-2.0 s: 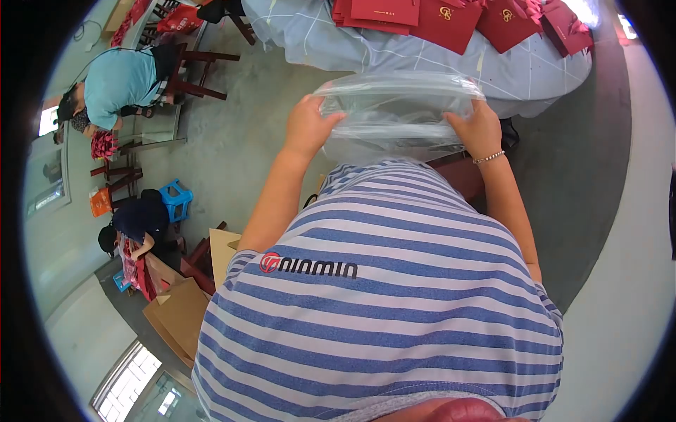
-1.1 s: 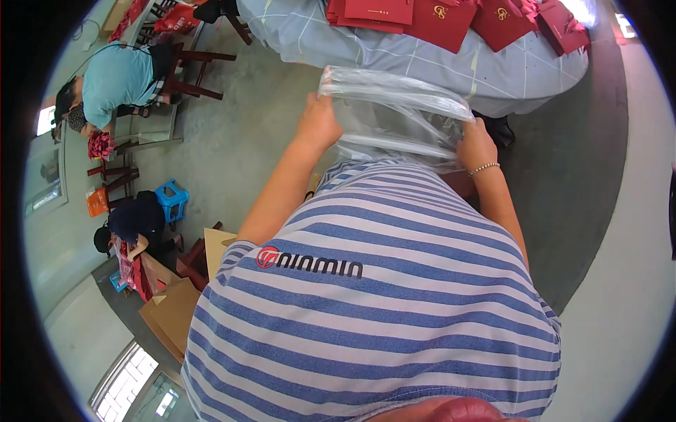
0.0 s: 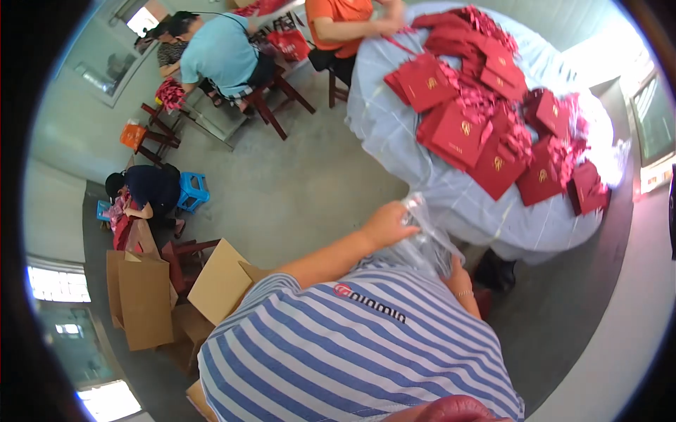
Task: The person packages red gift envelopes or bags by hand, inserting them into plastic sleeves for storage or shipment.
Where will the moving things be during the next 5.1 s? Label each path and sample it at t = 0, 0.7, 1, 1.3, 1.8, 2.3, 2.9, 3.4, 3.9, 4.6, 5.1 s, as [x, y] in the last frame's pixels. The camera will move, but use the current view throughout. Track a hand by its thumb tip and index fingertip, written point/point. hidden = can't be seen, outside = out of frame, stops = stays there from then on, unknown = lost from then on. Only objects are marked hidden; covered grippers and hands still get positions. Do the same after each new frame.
clear plastic bag: [425, 241] [422, 237] [423, 225] [420, 213] [425, 189] [388, 218] [423, 189] [454, 189] [500, 210] [539, 231] [545, 226]
left hand: [413, 232]/[413, 214] [388, 236]/[393, 219] [384, 225]/[396, 206] [379, 209]/[393, 206] [379, 167]/[382, 145] [345, 197]/[355, 191] [382, 169]/[392, 113] [404, 157]/[411, 101] [461, 178]/[476, 131] [528, 223]/[539, 208] [523, 220]/[532, 206]
right hand: [443, 276]/[454, 255] [449, 270]/[453, 255] [447, 261]/[452, 235] [447, 242]/[453, 224] [471, 226]/[493, 200] [432, 256]/[429, 241] [469, 216]/[492, 200] [519, 225]/[529, 211] [560, 247]/[561, 234] [567, 239]/[572, 227] [554, 231]/[553, 223]

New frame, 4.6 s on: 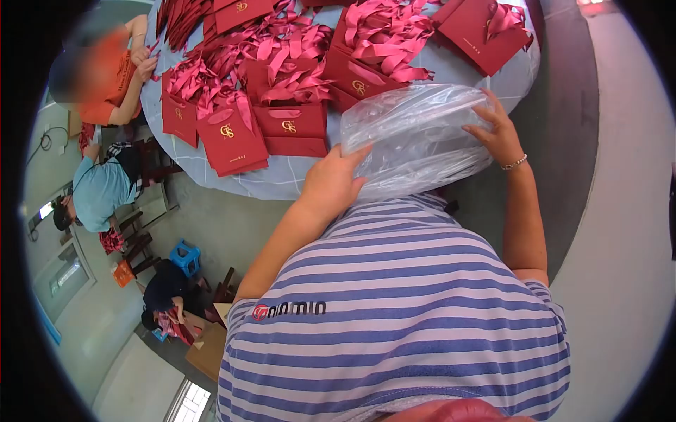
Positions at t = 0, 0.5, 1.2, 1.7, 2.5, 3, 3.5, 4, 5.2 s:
clear plastic bag: [417, 139] [415, 139] [421, 119] [411, 111] [412, 123] [401, 134] [404, 140] [420, 134] [420, 134]
stack of red gift bags with ribbons: [370, 69] [370, 69] [370, 69] [370, 69] [370, 69] [370, 69] [370, 69] [366, 70] [375, 47]
left hand: [359, 182]/[369, 145] [351, 181]/[360, 148] [366, 177]/[363, 142] [356, 169]/[365, 144] [342, 181]/[355, 162] [351, 188]/[349, 148] [350, 187]/[349, 158] [334, 85]/[320, 48] [365, 39]/[368, 28]
right hand: [470, 129]/[472, 106] [406, 173]/[400, 158] [446, 151]/[439, 127] [434, 153]/[419, 125] [431, 153]/[420, 124] [395, 165]/[382, 142] [391, 147]/[384, 131] [390, 105]/[402, 99] [402, 62]/[407, 63]

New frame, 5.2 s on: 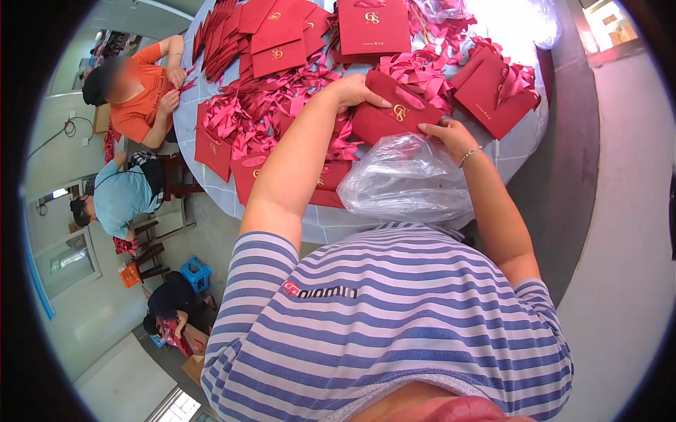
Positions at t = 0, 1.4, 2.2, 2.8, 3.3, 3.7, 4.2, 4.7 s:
stack of red gift bags with ribbons: [397, 111] [427, 118] [412, 120] [410, 125] [419, 125] [417, 107] [418, 118] [480, 145]
left hand: [388, 106]/[392, 93] [420, 157]/[370, 97] [417, 150]/[379, 108] [416, 153]/[382, 109] [411, 149]/[381, 110] [412, 132]/[386, 91] [399, 114]/[402, 100] [477, 136]/[486, 107]
right hand: [420, 128]/[424, 127] [445, 151]/[445, 136] [416, 139]/[431, 84] [384, 138]/[381, 97] [462, 92]/[461, 76] [457, 70]/[435, 72] [480, 93]/[456, 91] [505, 132]/[494, 119]

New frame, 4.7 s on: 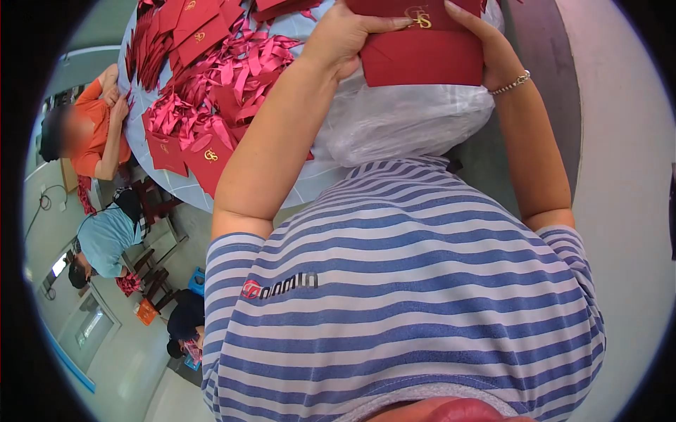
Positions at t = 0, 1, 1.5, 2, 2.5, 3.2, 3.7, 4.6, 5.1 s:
clear plastic bag: [407, 121] [401, 91] [391, 104] [391, 104] [391, 104] [391, 104] [391, 104] [406, 95] [404, 101]
stack of red gift bags with ribbons: [420, 37] [508, 64] [400, 82] [388, 80] [392, 79] [393, 76] [389, 75] [395, 76] [397, 78]
left hand: [409, 22]/outside [350, 79]/[359, 50] [338, 85]/[334, 43] [399, 88]/[374, 38] [412, 117]/[375, 44] [401, 120]/[377, 46] unknown
right hand: [441, 10]/[429, 8] [541, 95]/[525, 70] [424, 82]/[410, 78] [406, 84]/[405, 78] [399, 97]/[401, 88] [442, 61]/[436, 54] [411, 64]/[412, 63] [438, 52]/[431, 47] [433, 75]/[428, 65]

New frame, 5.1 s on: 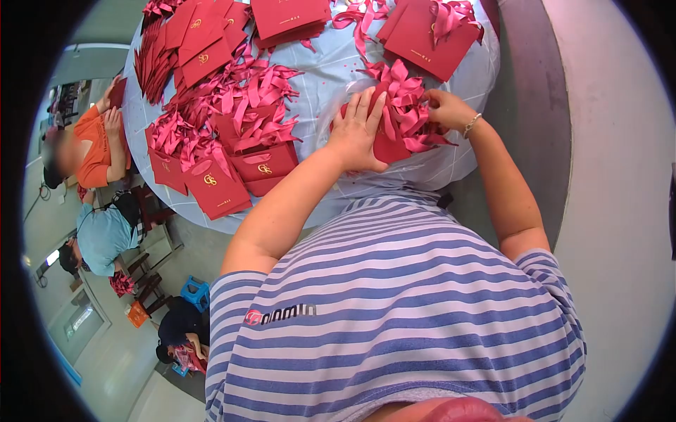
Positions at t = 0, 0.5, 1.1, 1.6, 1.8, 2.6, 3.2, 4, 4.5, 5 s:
clear plastic bag: [396, 137] [398, 128] [401, 127] [398, 128] [398, 128] [398, 128] [398, 128] [398, 128] [416, 133] [405, 113]
right hand: [425, 112]/[421, 101] [425, 62]/[428, 72] [469, 71]/[475, 66] [395, 138]/[392, 107] [394, 136]/[392, 104] [394, 130]/[404, 94] [396, 119]/[401, 86] [417, 121]/[425, 93] [431, 127]/[425, 114] [376, 68]/[365, 59]

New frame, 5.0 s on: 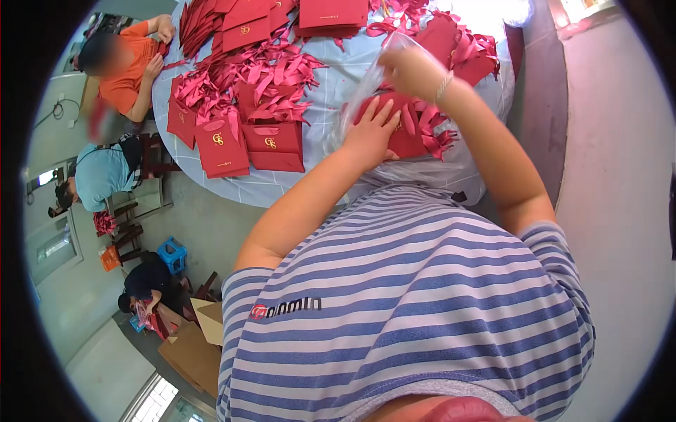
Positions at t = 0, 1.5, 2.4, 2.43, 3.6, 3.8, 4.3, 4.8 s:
clear plastic bag: [407, 121] [418, 106] stops
stack of red gift bags with ribbons: [459, 51] [457, 53] [481, 29] [483, 27] [469, 46] [471, 51] [469, 51] [462, 32]
left hand: [393, 160]/[398, 114] [447, 49]/[446, 44] [456, 36]/[460, 9] [457, 35]/[464, 10] [448, 59]/[457, 42] [446, 59]/[457, 45] [446, 58]/[458, 43] [446, 52]/[452, 40]
right hand: [391, 76]/[384, 66] [466, 61]/[468, 61] [481, 58]/[495, 42] [481, 59]/[495, 41] [461, 73]/[468, 53] [464, 75]/[470, 57] [493, 50]/[539, 28] [457, 57]/[477, 8]

